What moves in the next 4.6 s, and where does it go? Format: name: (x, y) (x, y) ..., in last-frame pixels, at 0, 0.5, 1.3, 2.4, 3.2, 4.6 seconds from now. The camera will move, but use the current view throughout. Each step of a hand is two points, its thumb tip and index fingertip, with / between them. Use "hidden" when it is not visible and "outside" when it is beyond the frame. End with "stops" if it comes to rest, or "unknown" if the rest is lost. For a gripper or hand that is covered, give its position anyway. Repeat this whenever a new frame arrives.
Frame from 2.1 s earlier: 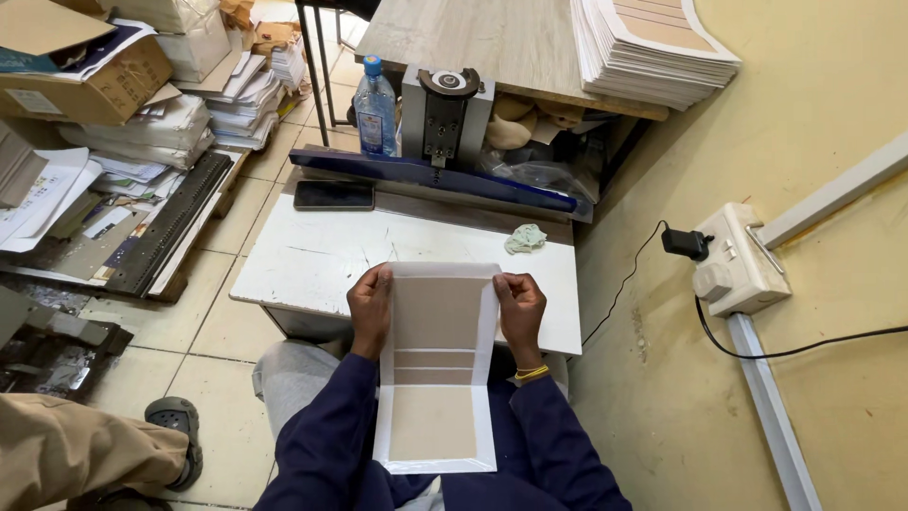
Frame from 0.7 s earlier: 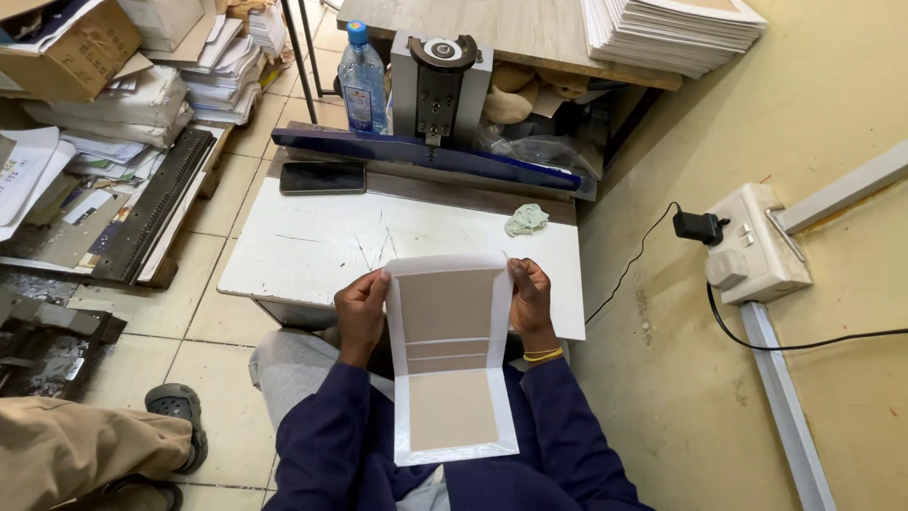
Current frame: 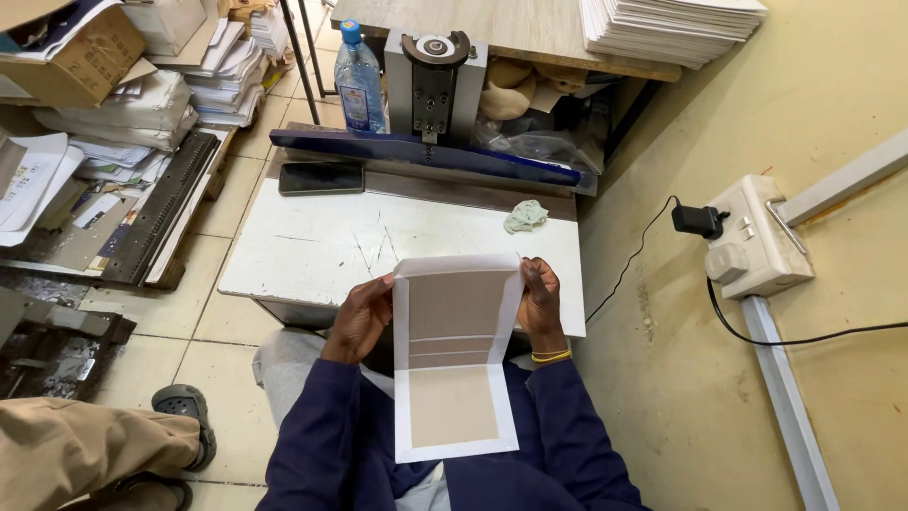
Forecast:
white book cover with brown board panels: (453, 355) (454, 355) (449, 324) (439, 321) stops
crumpled pale green cloth: (526, 216) (526, 216) (526, 216) (526, 216) (526, 216) (422, 232)
left hand: (390, 278)/(405, 268) (399, 281)/(406, 279) (401, 221)/(401, 212) (416, 251)/(412, 223) (426, 246)/(418, 217) (425, 244)/(420, 239)
right hand: (523, 263)/(529, 277) (530, 266)/(537, 280) (498, 220)/(494, 212) (425, 243)/(417, 225) (434, 253)/(463, 230) (418, 232)/(419, 228)

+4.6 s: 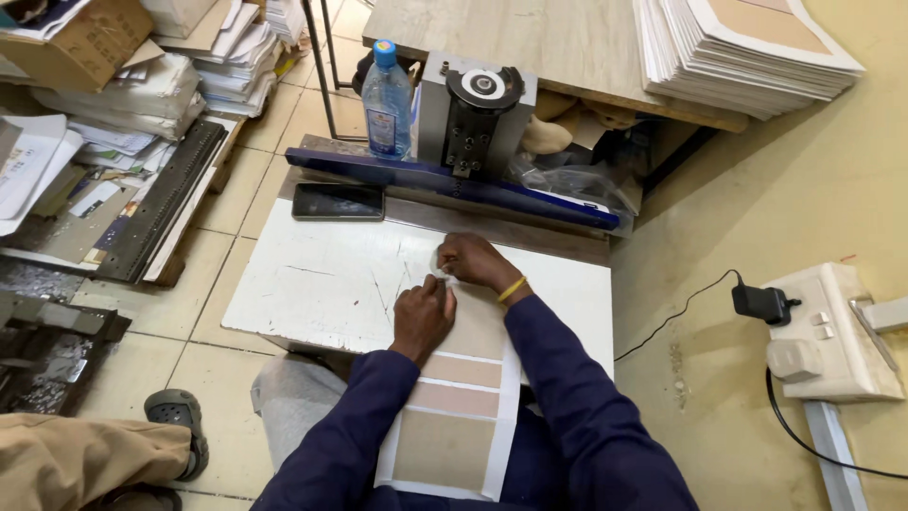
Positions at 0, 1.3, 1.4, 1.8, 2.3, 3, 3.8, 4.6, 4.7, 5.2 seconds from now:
white book cover with brown board panels: (457, 380) (454, 382) (457, 381) (460, 242) (478, 317) (475, 308) stops
crumpled pale green cloth: (441, 264) (530, 336) (531, 338) (536, 347) (557, 429) (500, 316) (516, 355) (468, 280) (461, 257) (488, 340)
left hand: (448, 291)/(443, 284) (393, 379)/(396, 381) (416, 371)/(410, 373) (469, 313)/(476, 273) (471, 357)/(478, 349) (473, 316)/(463, 288) (471, 313)/(463, 287) (456, 307)/(453, 281) stops
right hand: (440, 273)/(442, 269) (528, 341)/(531, 336) (530, 340)/(531, 336) (535, 349)/(536, 345) (559, 416)/(560, 415) (508, 321)/(503, 325) (528, 373)/(520, 365) (476, 284)/(471, 288) (470, 262)/(467, 267) (499, 351)/(491, 349)

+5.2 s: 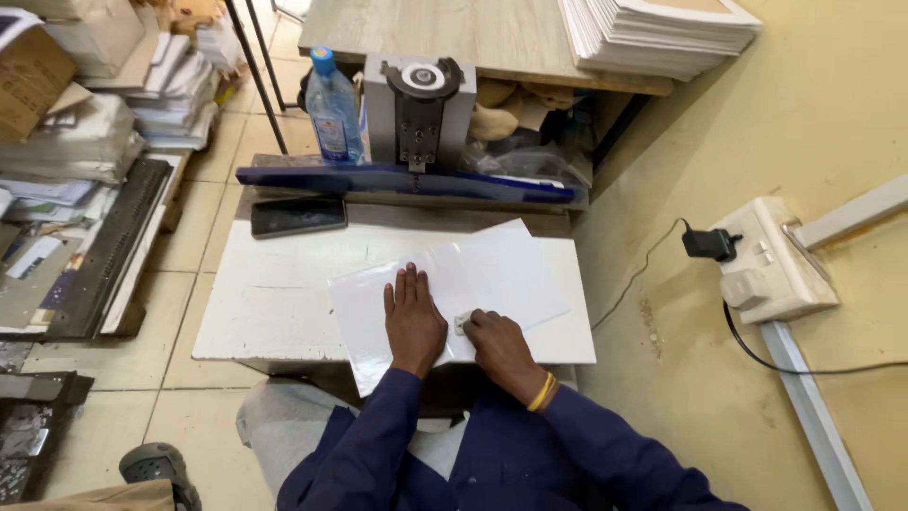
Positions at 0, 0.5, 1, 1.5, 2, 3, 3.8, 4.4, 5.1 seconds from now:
crumpled pale green cloth: (464, 324) (446, 324) (411, 268) (441, 336) (477, 311) (497, 245) (566, 289) (532, 274) (351, 301)
left hand: (427, 296)/(421, 269) (390, 298)/(385, 272) (390, 301)/(385, 272) (393, 302)/(389, 274) (394, 303)/(389, 277) (385, 302)/(389, 277) (388, 299)/(383, 277) (337, 311)/(337, 287) (357, 375)/(354, 392)
right hand: (477, 333)/(470, 333) (455, 330)/(455, 336) (421, 268)/(415, 274) (455, 344)/(449, 348) (475, 330)/(477, 330) (488, 249)/(488, 249) (540, 292)/(547, 295) (507, 287)/(515, 288) (363, 298)/(357, 288)

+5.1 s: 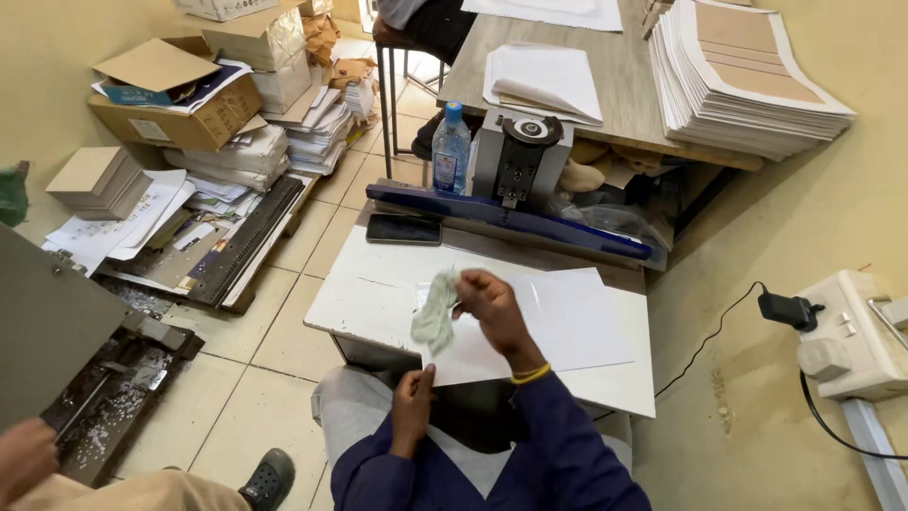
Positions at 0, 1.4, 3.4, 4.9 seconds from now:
white book cover with brown board panels: (528, 324) (608, 418) (729, 44) (729, 44)
crumpled pale green cloth: (436, 312) (437, 256) stops
left hand: (430, 372)/(424, 387) (439, 421)/(438, 388) (445, 311)/(446, 310) (451, 312)/(452, 310)
right hand: (458, 292)/(454, 285) (762, 395)/(787, 431) unknown

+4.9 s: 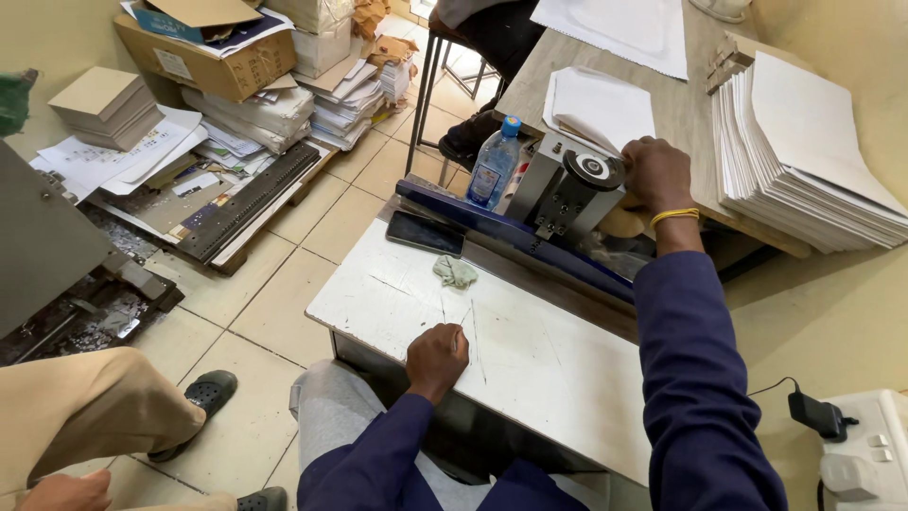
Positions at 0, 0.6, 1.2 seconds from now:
folded white cover with loose paper edges: (602, 111) (622, 109) (604, 140)
right hand: (626, 161)/(626, 157) (686, 134)/(692, 135) (648, 176)/(655, 167)

